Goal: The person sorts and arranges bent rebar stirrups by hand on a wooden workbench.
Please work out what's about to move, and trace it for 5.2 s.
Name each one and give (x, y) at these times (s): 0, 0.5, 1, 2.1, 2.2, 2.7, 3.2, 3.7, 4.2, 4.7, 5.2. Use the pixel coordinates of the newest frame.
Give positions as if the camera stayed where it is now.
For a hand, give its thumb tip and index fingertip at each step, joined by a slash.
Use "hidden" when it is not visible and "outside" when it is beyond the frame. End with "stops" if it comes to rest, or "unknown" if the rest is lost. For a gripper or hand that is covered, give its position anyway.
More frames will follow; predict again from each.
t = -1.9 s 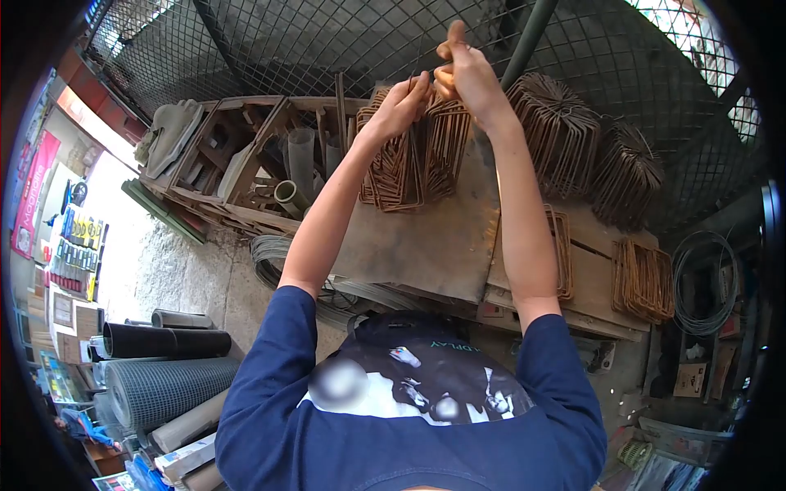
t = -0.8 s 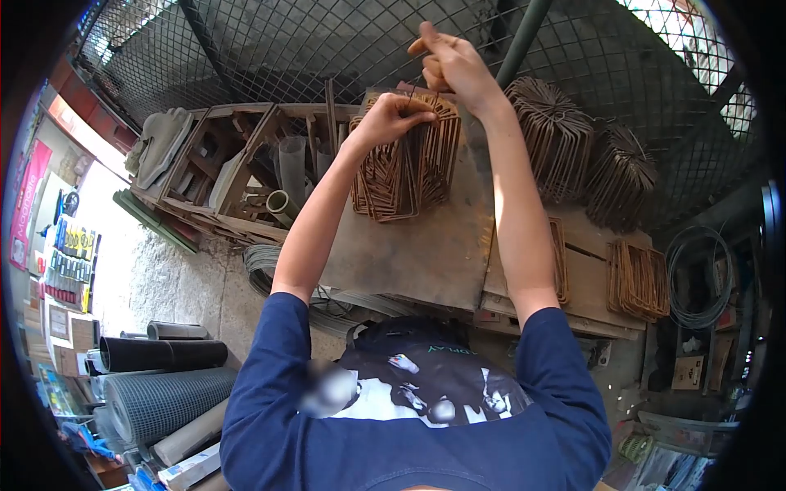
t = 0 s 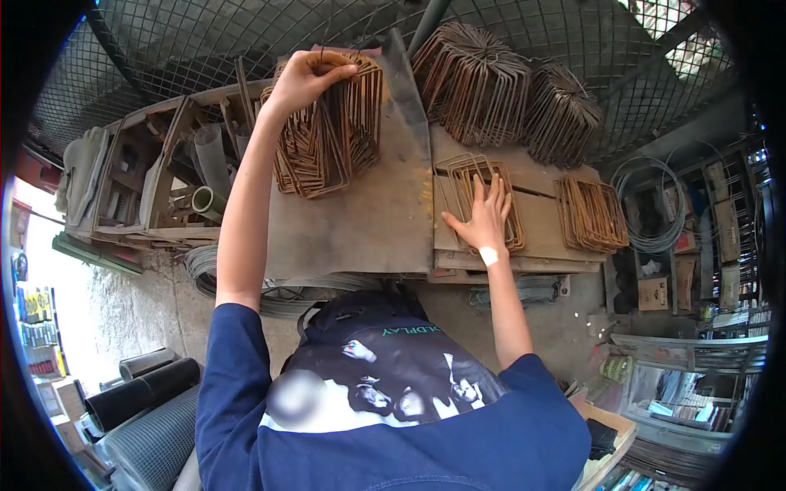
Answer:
rusty rectangular rebar stirrup: (468, 199) (475, 189) outside (386, 104) (383, 110) hidden hidden hidden hidden hidden hidden
rusty rectangular rebar stirrup: hidden hidden hidden hidden hidden (476, 202) (475, 199) (490, 183) outside (411, 77) (381, 111)
thin tie wire: (322, 56) (322, 56) (328, 47) (330, 42) (329, 39) (327, 50) (324, 52) (324, 52) (323, 50) (336, 48) (318, 41)
left hand: (351, 70)/(353, 67) (354, 70)/(355, 67) (355, 72)/(356, 71) (357, 75)/(357, 57) (358, 71)/(354, 54) (356, 71)/(352, 70) (355, 69)/(353, 71) (357, 72)/(353, 72) (359, 74)/(354, 71) (343, 50)/(357, 63) (322, 37)/(360, 56)
right hand: (449, 214)/(483, 175) (463, 203)/(500, 166) outside (384, 126)/(412, 77) (378, 134)/(410, 83) (430, 177)/(467, 147) (462, 215)/(492, 180) (477, 189)/(519, 162) (489, 6)/outside (404, 99)/(441, 55) (380, 139)/(421, 93)

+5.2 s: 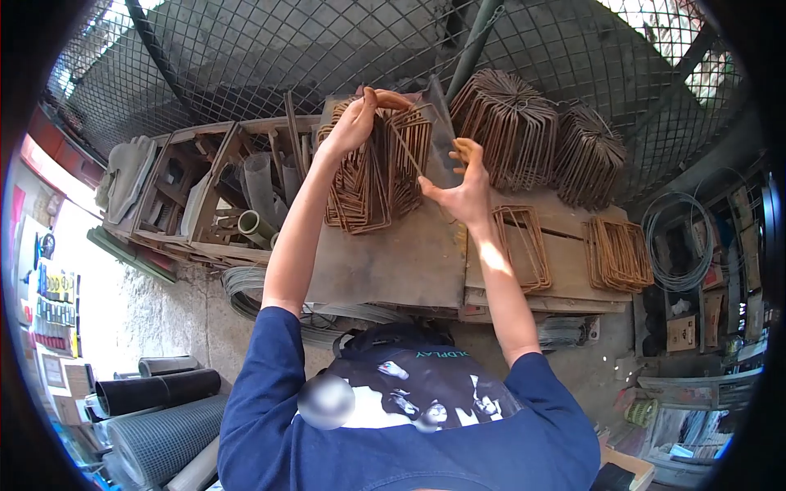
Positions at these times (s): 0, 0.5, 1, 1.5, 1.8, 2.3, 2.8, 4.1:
thin tie wire: (366, 90) (374, 99) (384, 101) (380, 99) (386, 89) (393, 84) (385, 98) (362, 101)
left hand: (370, 87)/(403, 105) (368, 84)/(403, 120) (381, 111)/(391, 116) (324, 56)/(338, 100) (367, 63)/(379, 108) (384, 83)/(379, 104) (397, 125)/(395, 117) (393, 117)/(395, 118)
right hand: (420, 182)/(457, 141) (405, 146)/(438, 120) (398, 85)/(394, 81) (405, 95)/(397, 93) (397, 94)/(387, 89) (382, 76)/(380, 73) (380, 71)/(385, 78) (490, 261)/(525, 223)

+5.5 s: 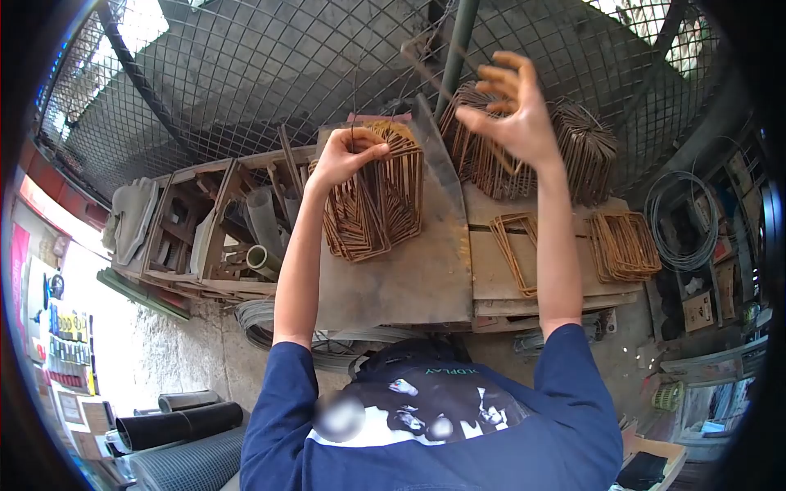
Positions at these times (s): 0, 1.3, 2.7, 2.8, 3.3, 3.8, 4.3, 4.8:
rusty rectangular rebar stirrup: (459, 108) (414, 196) hidden hidden hidden hidden hidden hidden
rusty rectangular rebar stirrup: hidden hidden (524, 253) (525, 252) (551, 153) (455, 130) (441, 168) (434, 183)
thin tie wire: (354, 125) (354, 126) (373, 127) (372, 128) (369, 123) stops
left hand: (386, 148)/(384, 146) (392, 148)/(387, 138) (385, 128)/(389, 138) (386, 127)/(389, 138) (393, 135)/(394, 143) (395, 137)/(396, 141) (395, 136)/(394, 130) (382, 124)/(397, 125)
right hand: (459, 119)/(498, 58) (403, 210)/(443, 171) (508, 261)/(544, 235) (508, 261)/(544, 235) (542, 170)/(575, 145) (452, 155)/(485, 103) (427, 198)/(466, 152) (421, 206)/(462, 164)

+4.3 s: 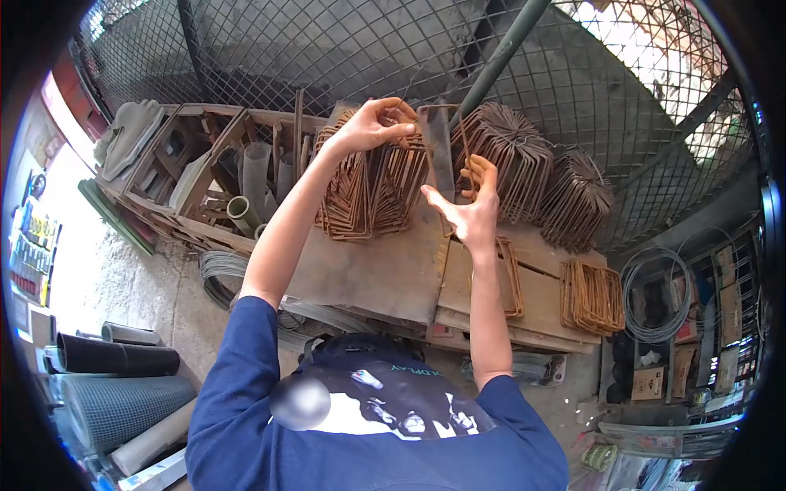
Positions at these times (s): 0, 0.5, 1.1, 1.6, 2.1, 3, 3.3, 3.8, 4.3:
rusty rectangular rebar stirrup: (448, 166) (436, 179) (406, 187) hidden hidden hidden hidden hidden hidden
thin tie wire: (398, 108) (397, 106) (393, 104) (393, 128) (406, 89) (397, 83) (393, 99) (385, 73) (402, 108)
bundle of rusty rebar stirrups: (371, 182) (371, 182) (371, 182) (371, 182) (371, 182) (369, 173) (370, 177) (368, 166) (368, 161)
left hand: (413, 126)/(413, 121) (405, 112)/(417, 117) (397, 96)/(410, 128) (381, 89)/(363, 124) (377, 58)/(363, 89) (380, 168)/(326, 114) (362, 187)/(319, 135) (376, 203)/(306, 164) (381, 204)/(317, 166)
right hand: (425, 191)/(474, 161) (416, 198)/(466, 172) (425, 152)/(453, 137) (482, 122)/(438, 155) (439, 36)/(425, 79) (401, 43)/(395, 57) (416, 42)/(401, 78) (399, 9)/(396, 47) (429, 50)/(424, 92)

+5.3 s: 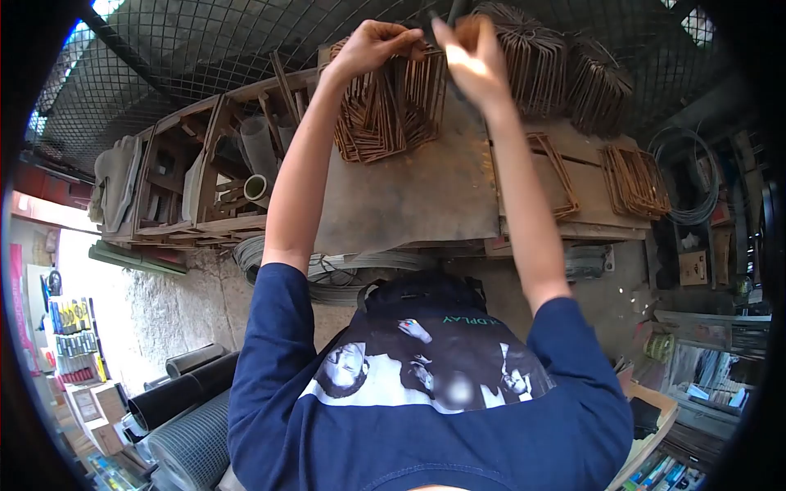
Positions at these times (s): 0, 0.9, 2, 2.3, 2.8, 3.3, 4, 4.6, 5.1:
rusty rectangular rebar stirrup: hidden (546, 170) (546, 170) (548, 169) outside (490, 40) (478, 62) (449, 84) hidden
thin tie wire: (405, 34) (389, 24) (385, 27) (390, 28) (391, 20) (395, 22) (398, 18) (395, 21) (397, 27)
left hand: (418, 37)/(424, 41) (417, 38)/(417, 43) (413, 37)/(410, 42) (418, 36)/(415, 42) (420, 38)/(418, 44) (422, 40)/(419, 38) (405, 12)/(418, 33) (399, 0)/(421, 38) (397, 2)/(409, 51)
right hand: (434, 21)/(446, 35) (375, 182)/(393, 134) (522, 195)/(550, 161) (530, 187)/(558, 156) (572, 18)/outside (487, 71)/(497, 32) (458, 106)/(493, 51) (432, 123)/(471, 80) (484, 134)/(521, 111)

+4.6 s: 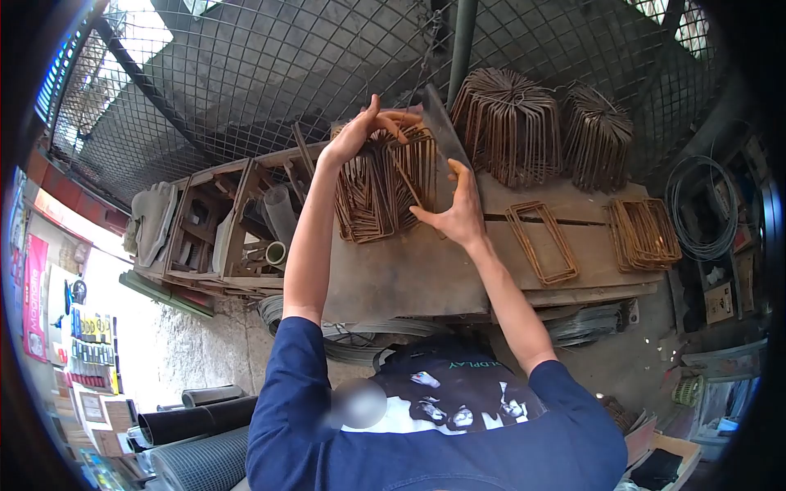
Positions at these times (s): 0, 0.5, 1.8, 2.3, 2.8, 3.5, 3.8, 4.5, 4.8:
rusty rectangular rebar stirrup: (542, 243) (542, 243) (545, 70) (433, 158) (421, 182) hidden hidden hidden hidden
left hand: (373, 94)/(403, 125) (373, 95)/(391, 140) (375, 97)/(405, 135) (369, 92)/(409, 106) (373, 95)/(410, 115) (372, 93)/(405, 123) (374, 93)/(404, 137) (368, 92)/(387, 121) (372, 94)/(393, 123)
right hand: (416, 209)/(451, 162) (470, 213)/(506, 186) (540, 93)/(575, 60) (428, 186)/(474, 143) (432, 199)/(475, 166) (411, 123)/(414, 118) (505, 222)/(534, 197) (528, 254)/(559, 228) (527, 251)/(558, 221)

